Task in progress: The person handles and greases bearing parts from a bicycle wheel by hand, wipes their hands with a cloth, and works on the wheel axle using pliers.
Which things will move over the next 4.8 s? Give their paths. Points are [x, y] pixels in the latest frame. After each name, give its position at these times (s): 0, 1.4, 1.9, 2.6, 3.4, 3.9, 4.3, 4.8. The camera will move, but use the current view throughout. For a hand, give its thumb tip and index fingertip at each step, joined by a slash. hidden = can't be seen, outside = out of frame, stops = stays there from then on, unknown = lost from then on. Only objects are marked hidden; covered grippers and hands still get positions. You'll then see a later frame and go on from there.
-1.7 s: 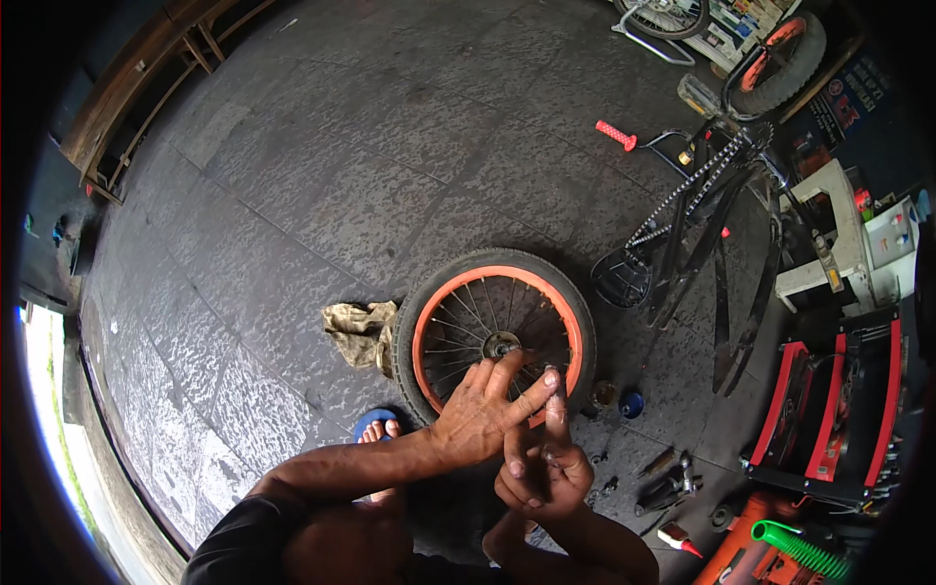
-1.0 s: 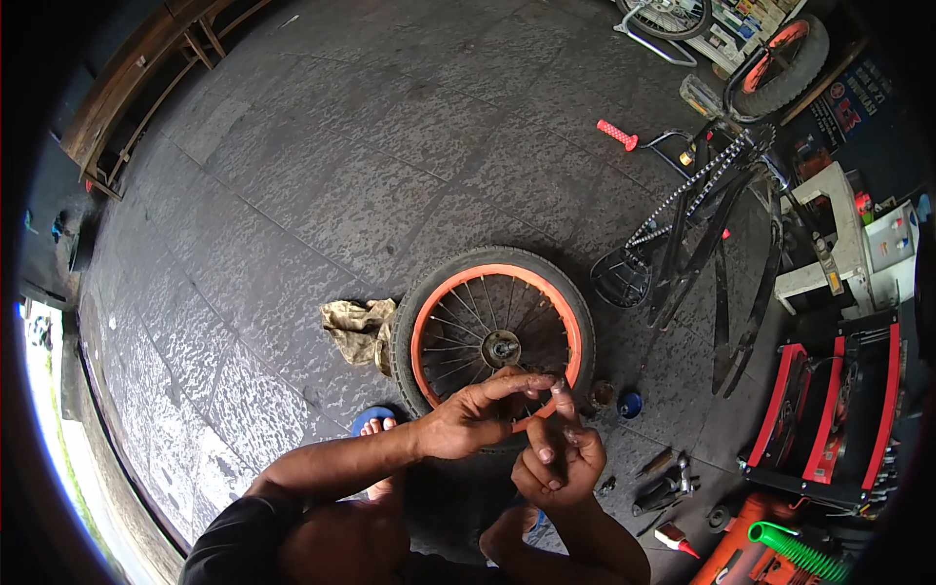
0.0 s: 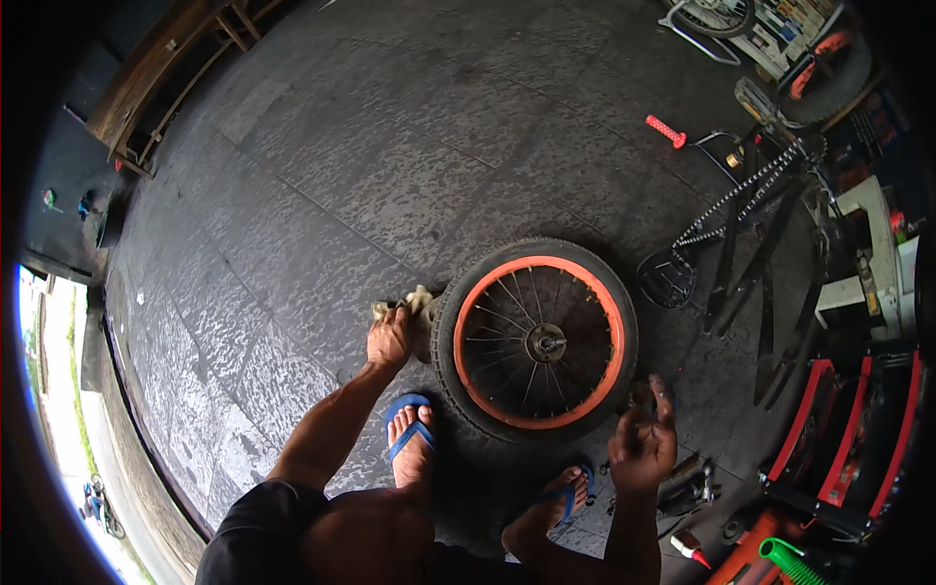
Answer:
bicycle wheel with orange rim and bare axle: [537, 341] [432, 214] [408, 217] [418, 234] [427, 243] [447, 257] [437, 250] [445, 224]
dirty beige cloth: [414, 316] [300, 280] stops
left hand: [411, 323]/[407, 309] [412, 330]/[312, 208] [358, 297]/[259, 196] [378, 355]/[263, 243] [397, 380]/[289, 246] [412, 387]/[311, 245] [398, 375]/[296, 233] [416, 330]/[310, 197]
right hand: [663, 421]/[654, 381] [491, 342]/[508, 276] [434, 311]/[453, 267] [453, 283]/[452, 295] [499, 254]/[501, 249] [489, 245]/[494, 258] [493, 288]/[496, 288] [475, 458]/[471, 450]

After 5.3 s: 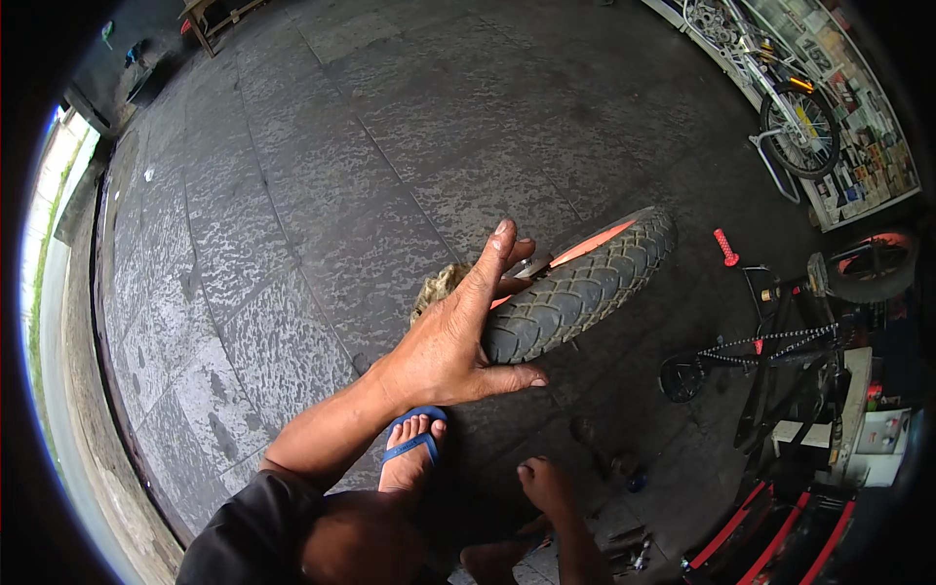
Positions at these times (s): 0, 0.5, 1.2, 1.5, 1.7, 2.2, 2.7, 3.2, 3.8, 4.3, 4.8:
bicycle wheel with orange rim and bare axle: [573, 288] [561, 301] [599, 326] [596, 363] [582, 367] [597, 365] stops
dirty beige cloth: [440, 291] [440, 291] [440, 291] [454, 318] [459, 332] [471, 400] [493, 411] [574, 531] [663, 575] outside outside
thin piece of string: [530, 442] [520, 455] [522, 464] stops
left hand: [540, 385]/[500, 217] [512, 413]/[477, 240] [537, 297]/[497, 223] [468, 341]/[463, 308] [453, 339]/[444, 328] [440, 379]/[444, 394] [438, 374]/[437, 386] [568, 449]/[562, 437] [665, 499]/[669, 488] [661, 548]/[685, 533] [645, 532]/[678, 521]
right hand: [523, 466]/[528, 460] [548, 425]/[557, 409] [724, 392]/[733, 355] [697, 438]/[686, 436] [668, 450]/[658, 442] [631, 454]/[651, 453] [486, 424]/[501, 416] [540, 493]/[522, 470] [604, 531]/[647, 506] [649, 555]/[654, 516] [625, 541]/[619, 542]

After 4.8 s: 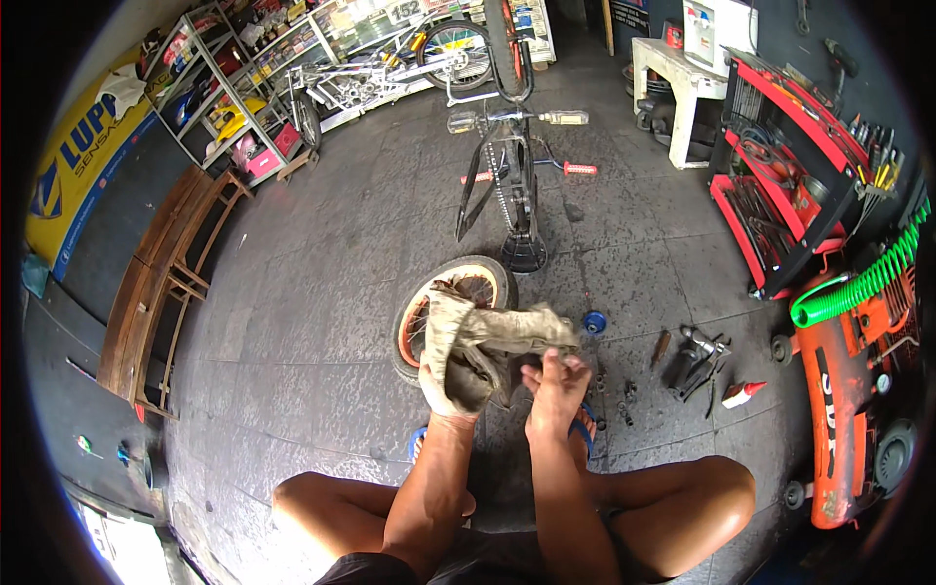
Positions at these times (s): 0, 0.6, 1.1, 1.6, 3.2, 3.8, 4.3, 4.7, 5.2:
dirty beige cloth: [480, 345] [553, 353] [534, 393] [509, 365] [651, 358] [603, 330] [568, 319] [614, 315] [609, 340]
left hand: [438, 328]/[465, 302] [491, 348]/[493, 342] [515, 370]/[540, 377] [480, 353]/[499, 351] [646, 342]/[653, 318] [594, 310]/[616, 305] [544, 308]/[584, 308] [617, 324]/[633, 310] [581, 327]/[612, 346]
right hand: [541, 352]/[562, 359] [573, 349]/[574, 335] [522, 375]/[520, 379] [491, 421]/[495, 409] [642, 310]/[624, 327] [613, 384]/[605, 368] [572, 356]/[569, 321] [627, 316]/[619, 318] [610, 357]/[606, 346]

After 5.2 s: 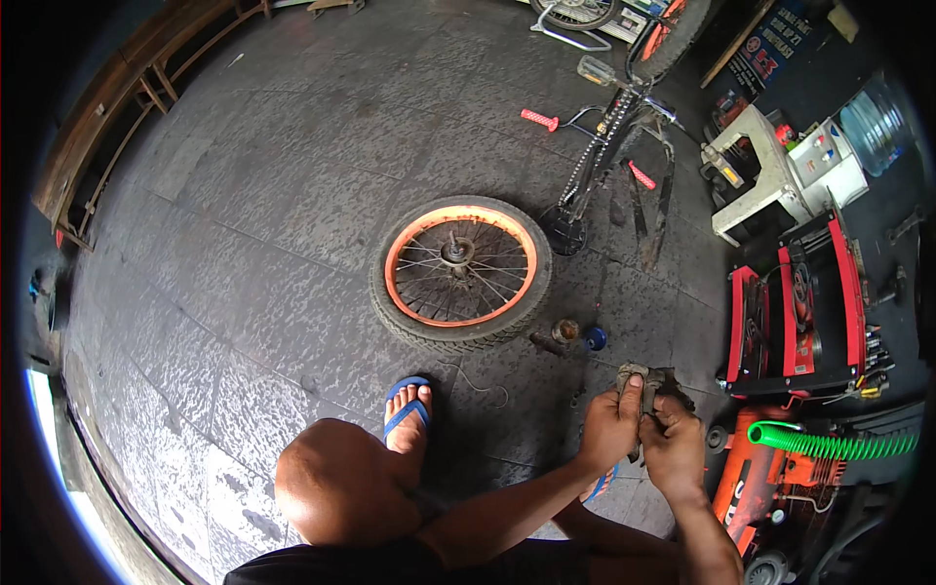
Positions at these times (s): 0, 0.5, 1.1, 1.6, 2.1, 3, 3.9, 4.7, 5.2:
dirty beige cloth: [648, 398] [612, 379] [682, 398] [598, 400] [669, 374] [639, 408] [582, 399] [593, 374] [618, 336]
left hand: [634, 376]/[644, 402] [601, 355]/[619, 373] [667, 413]/[673, 405] [587, 377]/[633, 380] [635, 385]/[647, 390] [629, 376]/[639, 386] [572, 353]/[585, 369] [591, 336]/[606, 361] [607, 308]/[631, 328]
right hand: [648, 419]/[648, 406] [639, 405]/[621, 383] [712, 371]/[696, 375] [600, 417]/[622, 388] [668, 392]/[679, 376] [654, 376]/[670, 396] [590, 400]/[604, 388] [616, 358]/[622, 363] [637, 327]/[634, 325]

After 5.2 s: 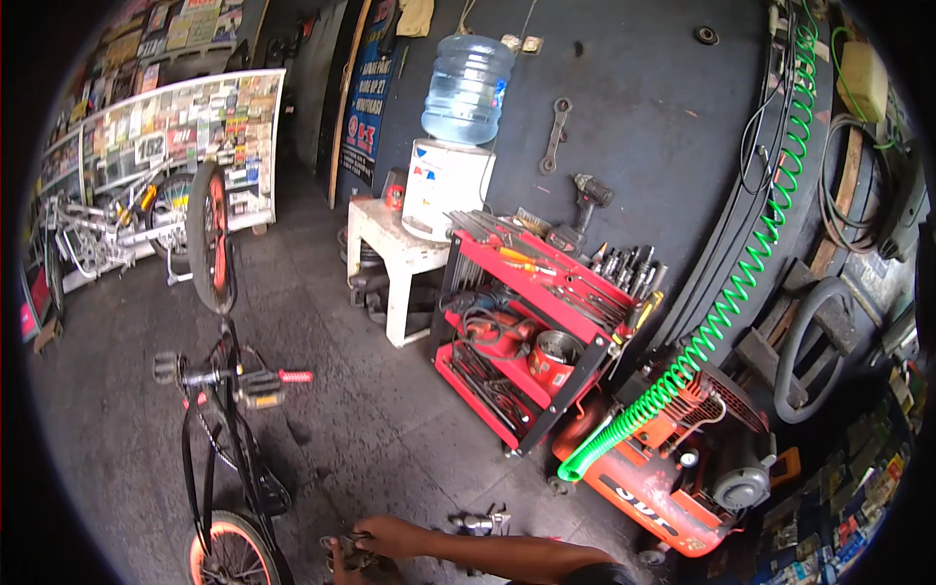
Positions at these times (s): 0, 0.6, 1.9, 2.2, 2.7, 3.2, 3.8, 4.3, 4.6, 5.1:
dirty beige cloth: [355, 556] [325, 534] hidden hidden outside hidden hidden hidden hidden hidden
orange-handled pliers: [524, 262] [524, 262] [509, 257] [508, 257] [542, 244] [495, 345] [386, 553] outside outside outside
left hand: [331, 540]/[360, 540] [268, 549]/[289, 545] [303, 569]/[318, 574] [305, 554]/[320, 560] outside unknown
right hand: [356, 543]/[358, 537] [295, 565]/[283, 559] [514, 253]/[526, 261] [510, 255]/[519, 262] [543, 265]/[547, 270] [504, 248]/[494, 273] [424, 565]/[407, 557] outside [440, 552]/[439, 552] [514, 405]/[525, 405]

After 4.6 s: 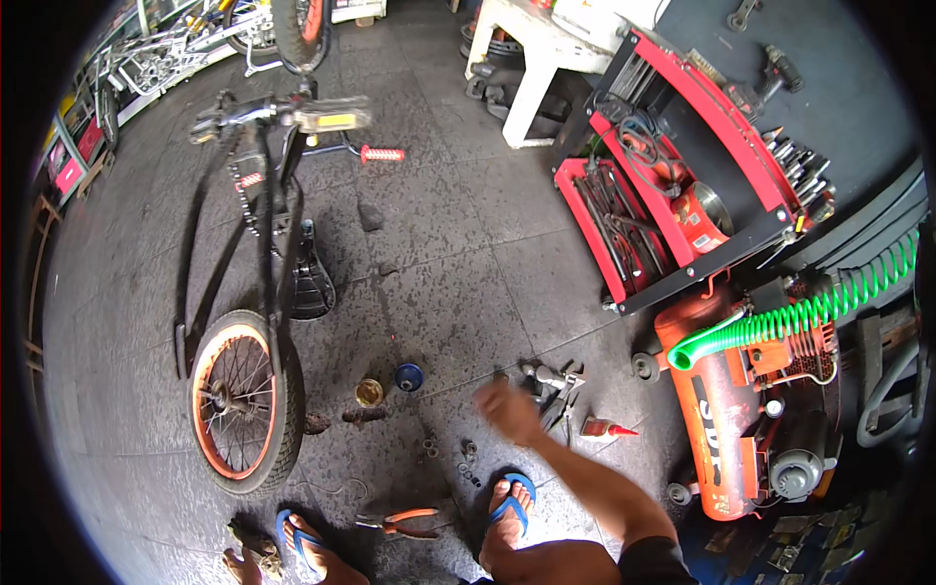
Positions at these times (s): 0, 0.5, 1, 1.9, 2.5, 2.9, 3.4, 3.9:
bicycle wheel with orange rim and bare axle: [246, 399] [246, 399] [246, 399] [262, 415] [270, 410] stops
orange-handled pliers: [398, 522] [398, 522] [398, 522] [398, 522] [398, 522] [398, 522] [398, 522] [429, 529]
silver-jawed pliers with dark handles: hidden hidden hidden [474, 431] [409, 466] [342, 505] [353, 489] [407, 467]
left hand: [247, 538]/[233, 541] [303, 567]/[280, 568] [300, 579]/[291, 583] [264, 471]/[275, 471] [278, 498]/[277, 496] [342, 523]/[372, 520] [381, 524]/[382, 508] [423, 533]/[426, 516]
right hand: [497, 405]/[495, 404] [624, 258]/[634, 263] unknown

